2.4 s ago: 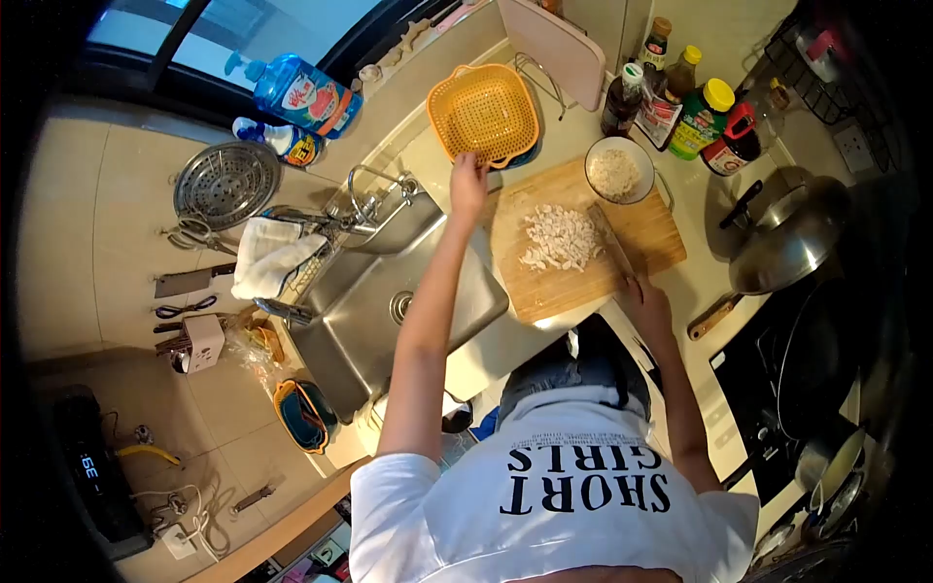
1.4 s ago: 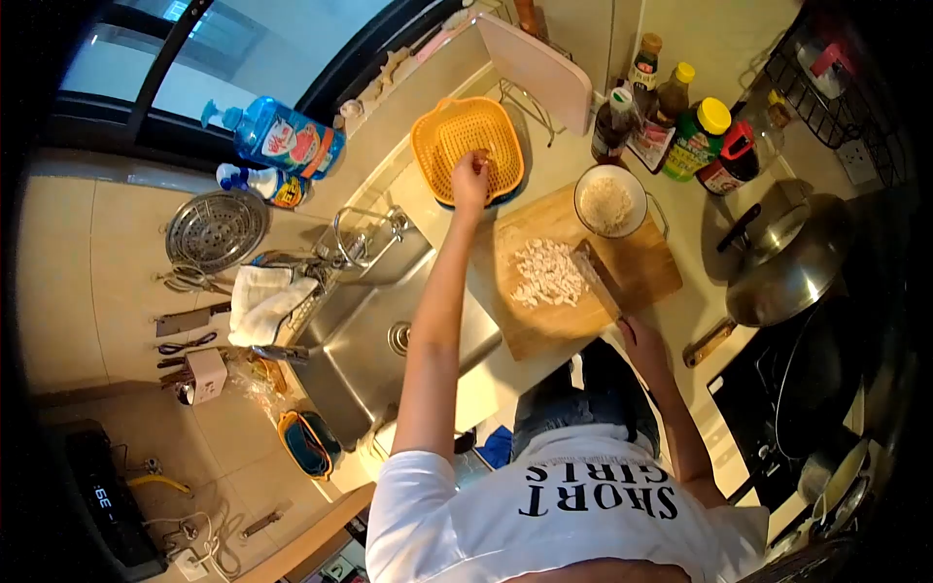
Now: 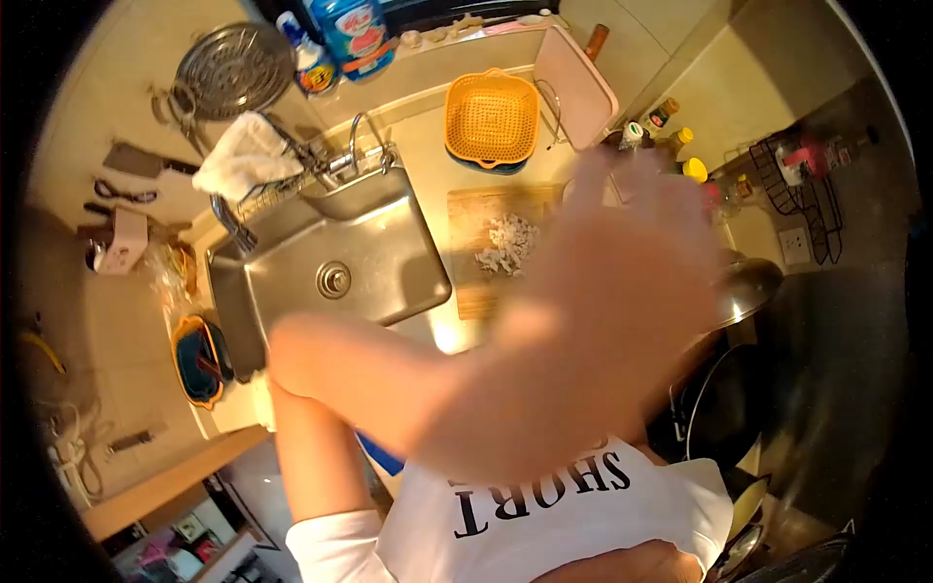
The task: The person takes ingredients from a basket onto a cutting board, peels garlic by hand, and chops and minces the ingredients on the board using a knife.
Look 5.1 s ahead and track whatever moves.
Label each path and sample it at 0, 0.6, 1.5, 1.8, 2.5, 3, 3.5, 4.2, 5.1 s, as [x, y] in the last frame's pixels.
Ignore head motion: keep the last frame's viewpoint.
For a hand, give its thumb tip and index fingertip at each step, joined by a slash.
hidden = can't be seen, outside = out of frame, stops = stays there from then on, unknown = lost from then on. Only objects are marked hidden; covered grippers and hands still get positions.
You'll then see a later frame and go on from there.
steel cleaver with wooden handle: hidden [561, 256] [530, 241] [529, 234] [502, 240] [499, 244] [499, 259] stops
left hand: [616, 277]/[658, 240] [654, 418]/[752, 350] [376, 287]/[371, 276] [378, 293]/[376, 282] [378, 293]/[372, 279] [378, 294]/[372, 280] [334, 291]/[353, 267] [373, 275]/[397, 258] [382, 298]/[393, 289]
right hand: [569, 289]/[572, 289] [573, 287]/[572, 282] [545, 272]/[550, 270] [540, 274]/[545, 270] [525, 267]/[532, 271] [518, 276]/[517, 264] [515, 297]/[515, 281] [518, 293]/[518, 281] [527, 298]/[511, 263]

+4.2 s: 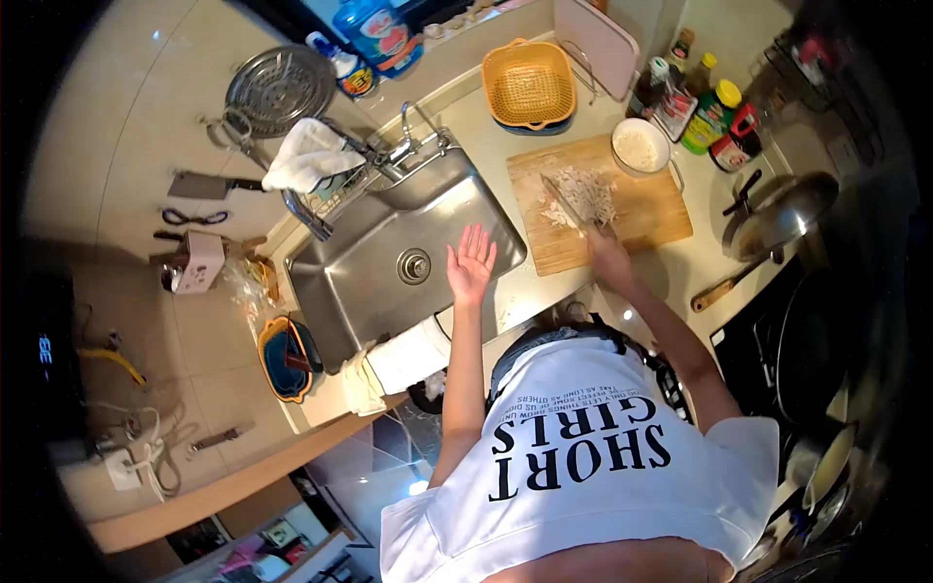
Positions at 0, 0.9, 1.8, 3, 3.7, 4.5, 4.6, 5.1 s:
steel cleaver with wooden handle: [566, 206] [565, 205] [613, 210] [582, 184] [578, 187] [594, 180] [591, 185] [597, 192]
left hand: [447, 244]/[468, 225] [461, 269]/[470, 259] [557, 183]/[556, 176] [472, 269]/[470, 262] stops
right hand: [588, 240]/[586, 229] [597, 242]/[575, 209] [625, 249]/[629, 219] [605, 221]/[593, 186] [604, 217]/[592, 185] [617, 205]/[607, 174] [613, 203]/[603, 172] [618, 213]/[611, 185]

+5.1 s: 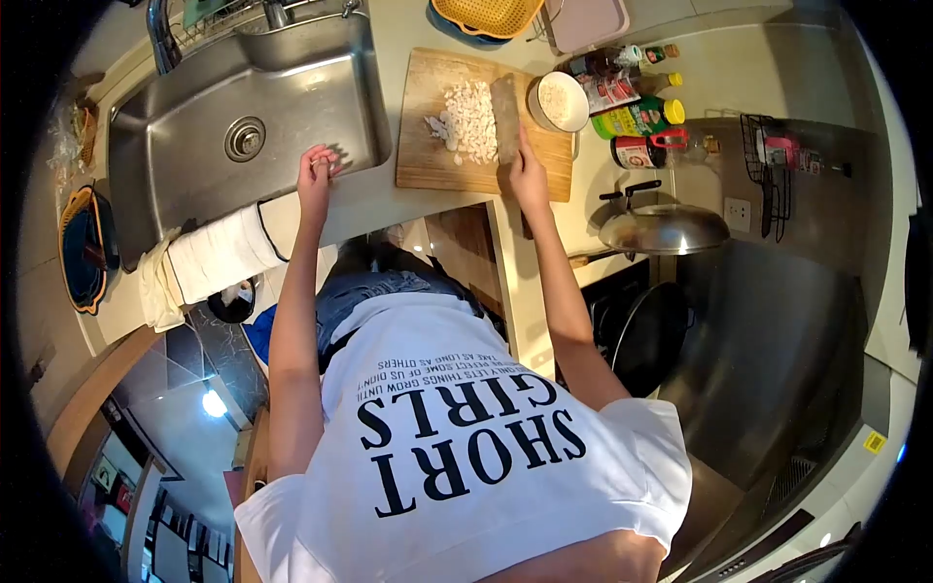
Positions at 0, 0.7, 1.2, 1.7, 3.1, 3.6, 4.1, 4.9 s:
steel cleaver with wooden handle: [506, 122] [496, 111] [484, 109] [480, 115] [479, 115] [471, 123] [506, 94] [485, 111]
left hand: [322, 156]/[324, 145] [321, 158]/[323, 147] [320, 158]/[322, 146] [323, 162]/[328, 151] [331, 160]/[334, 151] [328, 156]/[330, 148] [328, 157]/[331, 149] [285, 127]/[286, 126]
right hand: [517, 153]/[525, 123] [504, 146]/[512, 111] [499, 150]/[503, 116] [495, 157]/[502, 120] [479, 159]/[489, 125] [483, 169]/[487, 136] [507, 158]/[518, 119] [492, 163]/[498, 131]

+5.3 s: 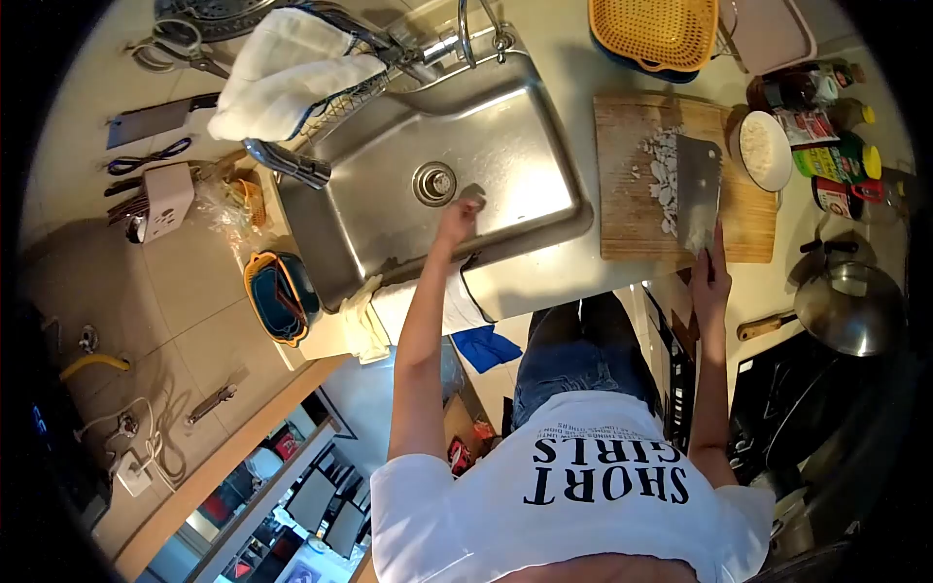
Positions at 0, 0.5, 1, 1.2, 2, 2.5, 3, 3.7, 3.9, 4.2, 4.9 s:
steel cleaver with wooden handle: [697, 197] [704, 187] [728, 209] [728, 220] [732, 231] [730, 227] [726, 222] [721, 208] [723, 204] [754, 239] [754, 239]
left hand: [470, 213]/[472, 206] [517, 221]/[519, 219] [630, 172]/[626, 170] [675, 186]/[667, 184] [700, 170]/[690, 167] [702, 146]/[703, 166] [689, 163]/[684, 140] [619, 125]/[679, 119] [605, 132]/[648, 124] [626, 145]/[667, 149] [645, 151]/[689, 161]
right hand: [701, 251]/[715, 220] [703, 245]/[716, 218] [721, 262]/[743, 234] [715, 269]/[724, 247] [711, 268]/[723, 240] [710, 261]/[725, 234] [706, 260]/[720, 233] [701, 255]/[713, 227] [700, 252]/[712, 224] [680, 186]/[686, 162] [691, 200]/[693, 175]

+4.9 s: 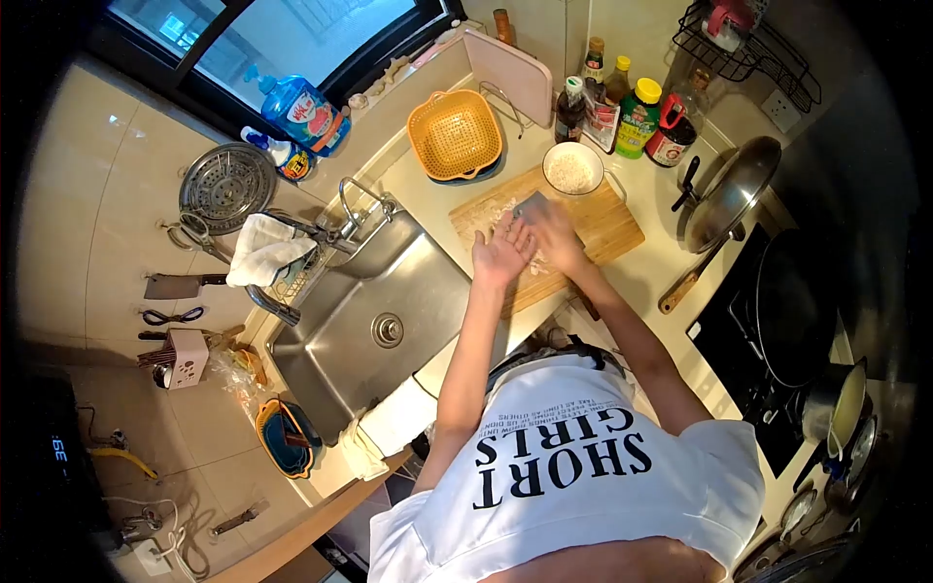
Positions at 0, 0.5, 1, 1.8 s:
steel cleaver with wooden handle: [545, 220] [552, 231] [555, 218] [521, 239]
left hand: [475, 228]/[511, 215] [501, 224]/[514, 216] [571, 268]/[575, 288] [529, 295]/[532, 292]
right hand: [527, 238]/[520, 222] [579, 301]/[589, 294] [559, 298]/[559, 293] [574, 319]/[570, 331]

